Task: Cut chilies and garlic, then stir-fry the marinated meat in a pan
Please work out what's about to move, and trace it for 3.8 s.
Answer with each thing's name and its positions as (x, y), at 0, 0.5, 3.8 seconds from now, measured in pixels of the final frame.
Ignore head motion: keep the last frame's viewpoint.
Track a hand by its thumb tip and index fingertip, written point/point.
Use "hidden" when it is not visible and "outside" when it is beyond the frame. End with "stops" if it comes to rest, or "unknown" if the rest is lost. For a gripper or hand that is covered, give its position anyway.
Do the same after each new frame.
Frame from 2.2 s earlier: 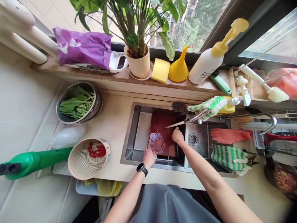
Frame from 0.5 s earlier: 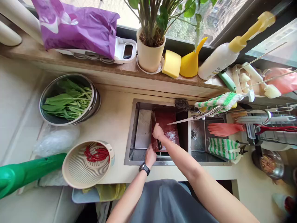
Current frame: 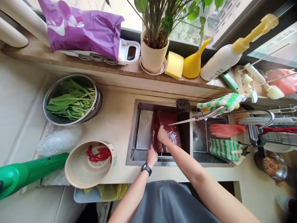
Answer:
black-handled cleaver: (161, 125) (168, 128) (174, 126)
right hand: (160, 134)/(161, 129) (167, 135)/(168, 130) (170, 134)/(172, 130)

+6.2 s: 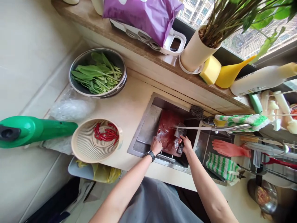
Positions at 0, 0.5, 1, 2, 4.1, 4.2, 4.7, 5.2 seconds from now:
red-brown cutting board: hidden (170, 131) (169, 132) (171, 133) (175, 135) stops
black-handled cleaver: (180, 135) (185, 147) (190, 154) (194, 159) (185, 126) (184, 126) (180, 131) (180, 130)
right hand: (178, 134)/(183, 137) (183, 151)/(185, 151) (190, 160)/(191, 161) (196, 168)/(194, 167) (184, 126)/(188, 127) (183, 128)/(188, 128) (179, 131)/(181, 131) (182, 116)/(180, 118)

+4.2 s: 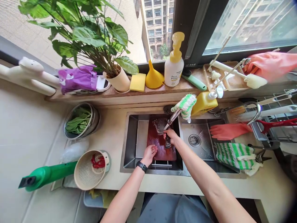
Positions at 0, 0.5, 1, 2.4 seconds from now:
black-handled cleaver: (162, 128) (161, 135) (161, 133) (147, 139)
left hand: (153, 145)/(154, 146) (165, 139)/(167, 143) (169, 143)/(166, 144) (150, 156)/(150, 151)
right hand: (162, 130)/(167, 129) (162, 135)/(164, 134) (160, 120)/(160, 122) (167, 148)/(169, 149)

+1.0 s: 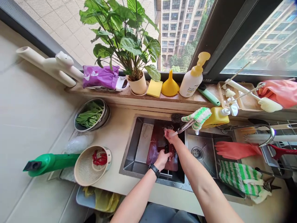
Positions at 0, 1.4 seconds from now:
black-handled cleaver: (166, 140) (150, 143)
left hand: (173, 152)/(169, 152) (151, 162)/(151, 156)
right hand: (166, 127)/(165, 129) (169, 157)/(171, 158)

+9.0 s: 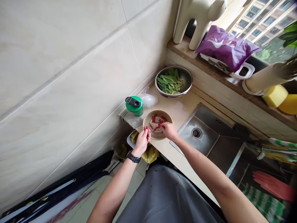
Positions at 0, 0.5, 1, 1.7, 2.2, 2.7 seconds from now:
handful of red chilies: (147, 129) (150, 129) (161, 130) hidden hidden hidden
left hand: (149, 128)/(150, 132) (152, 131)/(154, 132) (162, 132)/(163, 131) unknown
right hand: (161, 127)/(159, 128) (160, 126)/(159, 126) (163, 131)/(162, 129) (179, 144)/(180, 145) outside outside

